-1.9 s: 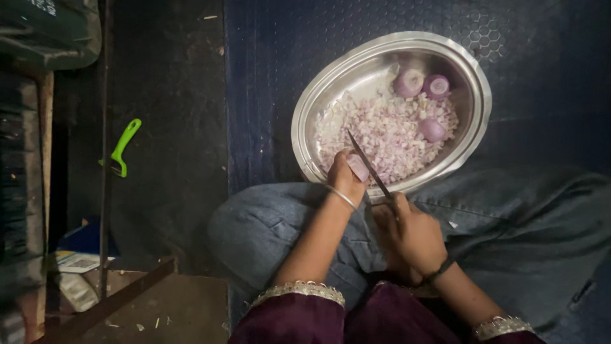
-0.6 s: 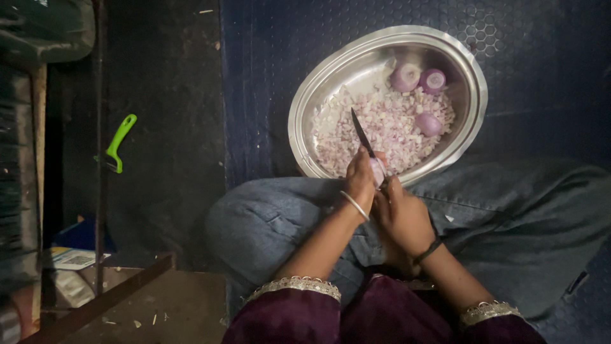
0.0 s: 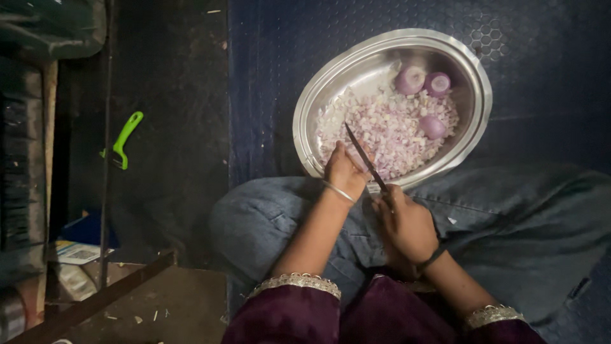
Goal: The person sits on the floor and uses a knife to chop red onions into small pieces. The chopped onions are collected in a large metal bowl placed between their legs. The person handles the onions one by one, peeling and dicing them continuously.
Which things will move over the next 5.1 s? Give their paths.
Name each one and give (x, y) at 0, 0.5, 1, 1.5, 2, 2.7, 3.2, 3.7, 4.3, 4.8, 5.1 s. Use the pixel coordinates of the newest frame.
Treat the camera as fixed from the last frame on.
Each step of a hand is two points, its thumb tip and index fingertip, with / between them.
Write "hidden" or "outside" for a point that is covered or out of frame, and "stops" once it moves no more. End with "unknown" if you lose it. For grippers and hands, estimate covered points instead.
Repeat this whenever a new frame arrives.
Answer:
black-handled kitchen knife: (373, 171) (375, 161) (415, 161) (376, 146) (375, 149) (361, 163) (378, 147) (370, 161) (367, 161) (390, 140) (395, 138)
peeled red onion half: (358, 163) (376, 170) (370, 166) (364, 162) (367, 168) (361, 165) (366, 167) (368, 167) (367, 163) (376, 154) (384, 154)
left hand: (338, 145)/(360, 144) (363, 153)/(377, 154) (372, 142)/(370, 142) (357, 147)/(363, 150) (355, 152)/(365, 156) (351, 154)/(356, 153) (360, 157)/(363, 156) (355, 157)/(362, 147) (352, 155)/(349, 142) (364, 139)/(378, 136) (374, 144)/(386, 140)
right hand: (379, 204)/(388, 192) (378, 200)/(387, 186) (421, 176)/(413, 175) (382, 166)/(392, 166) (367, 179)/(387, 169) (371, 177)/(376, 182) (364, 178)/(389, 165) (370, 180)/(383, 176) (372, 177)/(380, 178) (376, 168)/(401, 170) (376, 170)/(407, 166)

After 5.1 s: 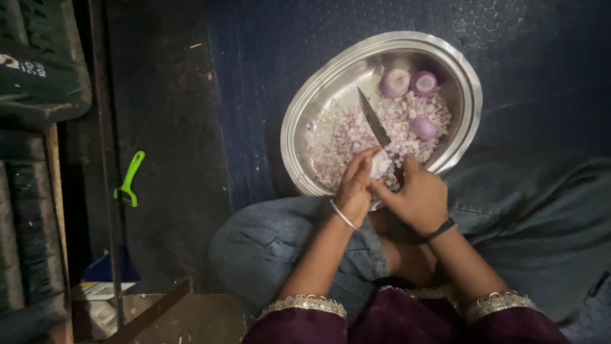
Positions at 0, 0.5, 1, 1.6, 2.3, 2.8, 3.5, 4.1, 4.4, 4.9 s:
black-handled kitchen knife: (388, 147) (383, 148) (368, 168) (370, 169) (375, 165) (380, 157) (372, 172) (376, 163) (380, 159) (392, 160)
left hand: (365, 157)/(381, 149) (376, 165)/(383, 160) (369, 164)/(372, 160) (375, 169)/(370, 149) (371, 162)/(370, 151) (370, 171)/(375, 159) (377, 168)/(372, 148) (366, 157)/(376, 143) (385, 163)/(385, 144) (383, 168)/(380, 155)
right hand: (371, 183)/(405, 174) (371, 182)/(402, 171) (370, 193)/(387, 186) (375, 187)/(388, 190) (373, 186)/(395, 184) (370, 187)/(399, 177) (377, 189)/(392, 192) (382, 181)/(390, 194) (388, 178)/(389, 190) (404, 163)/(394, 189)

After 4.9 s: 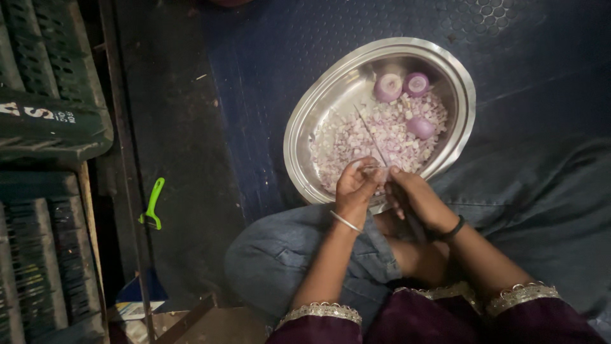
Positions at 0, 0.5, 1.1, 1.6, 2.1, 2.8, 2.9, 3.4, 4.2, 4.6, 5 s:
black-handled kitchen knife: (385, 164) (385, 162) (382, 165) (384, 164) (383, 164) (379, 170) (379, 172) (379, 181) (382, 168) (376, 180) (380, 168)
peeled red onion half: (373, 171) (371, 168) (371, 172) (371, 173) (366, 169) (379, 184) (380, 186) (380, 186) (379, 183) stops
left hand: (378, 174)/(374, 161) (373, 169)/(364, 155) (375, 174)/(372, 160) (376, 176)/(373, 162) (372, 174)/(367, 159) (373, 186)/(378, 177) (373, 189)/(378, 183) (371, 189)/(373, 180) (371, 184)/(377, 176) (370, 191)/(369, 183) (367, 181)/(373, 173)
right hand: (397, 166)/(390, 193) (392, 165)/(390, 196) (392, 170)/(388, 196) (394, 168)/(384, 194) (393, 169)/(391, 195) (389, 192)/(386, 182) (390, 195)/(384, 189) (389, 192)/(381, 199) (388, 191)/(395, 184) (384, 190)/(389, 193) (388, 186)/(398, 190)

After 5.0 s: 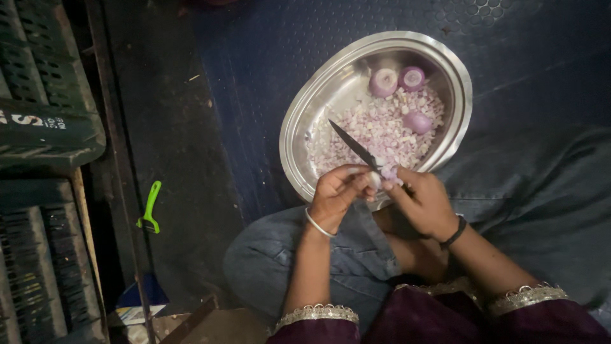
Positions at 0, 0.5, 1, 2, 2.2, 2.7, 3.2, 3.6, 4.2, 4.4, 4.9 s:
black-handled kitchen knife: (377, 166) (375, 175) (383, 171) (376, 184) (379, 180) (378, 185) (387, 174) (380, 182) (387, 138) (411, 118) (400, 124)
peeled red onion half: (375, 180) (377, 184) (378, 186) (382, 186) (382, 186) (383, 191) (388, 190) (382, 188) hidden hidden hidden
left hand: (364, 180)/(370, 172) (367, 188)/(369, 183) (368, 187)/(373, 178) (369, 190)/(374, 184) (370, 190)/(375, 182) (367, 190)/(374, 185) (380, 194)/(385, 186) (377, 192)/(381, 180) (334, 171)/(338, 155) (361, 183)/(365, 166) (360, 167)/(362, 161)
right hand: (386, 185)/(396, 189) (377, 195)/(395, 191) (378, 199)/(394, 185) (379, 198)/(396, 193) (380, 198)/(392, 187) (380, 199)/(396, 192) (376, 202)/(405, 188) (381, 193)/(396, 189) (400, 154)/(398, 169) (393, 158)/(408, 155) (396, 162)/(396, 146)

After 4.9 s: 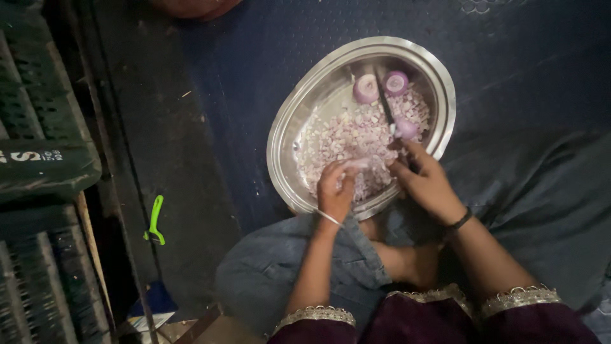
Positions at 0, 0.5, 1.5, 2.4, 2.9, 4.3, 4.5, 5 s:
black-handled kitchen knife: (391, 126) (373, 175) (378, 170) (379, 169) (372, 175) (369, 170) stops
thin red onion slice: (356, 164) (365, 167) (372, 170) (370, 172) (371, 173) (361, 173) stops
left hand: (355, 171)/(357, 165) (363, 171)/(361, 165) (367, 177)/(369, 167) (365, 179)/(366, 168) (368, 177)/(370, 168) (366, 181)/(361, 170) stops
right hand: (390, 164)/(390, 148) (381, 164)/(368, 186) (391, 158)/(381, 190) (385, 164)/(384, 194) (384, 163)/(378, 195) (381, 179)/(374, 195) (382, 176)/(377, 196) (375, 179)/(377, 189)

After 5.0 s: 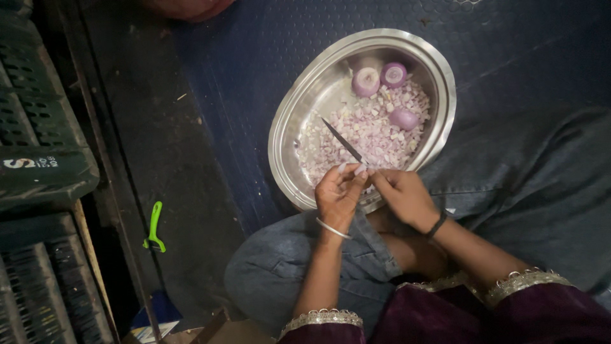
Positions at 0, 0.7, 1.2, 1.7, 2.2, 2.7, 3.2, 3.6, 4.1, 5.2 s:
black-handled kitchen knife: (367, 165) (368, 161) (391, 132) (410, 123) (377, 154) (371, 165) (391, 164) (399, 135) (391, 139) (391, 140)
left hand: (362, 176)/(359, 166) (358, 184)/(362, 169) (332, 169)/(322, 154) (367, 190)/(354, 187) (367, 180)/(370, 166) (370, 177)/(358, 175) (347, 176)/(345, 170) (356, 174)/(356, 164) (371, 180)/(379, 165) (349, 170)/(353, 159)
right hand: (374, 175)/(376, 185) (369, 175)/(381, 180) (393, 166)/(402, 142) (425, 147)/(424, 119) (389, 170)/(385, 154) (379, 173)/(384, 187) (392, 161)/(390, 174) (410, 147)/(404, 160) (414, 141)/(395, 156) (405, 152)/(397, 154)

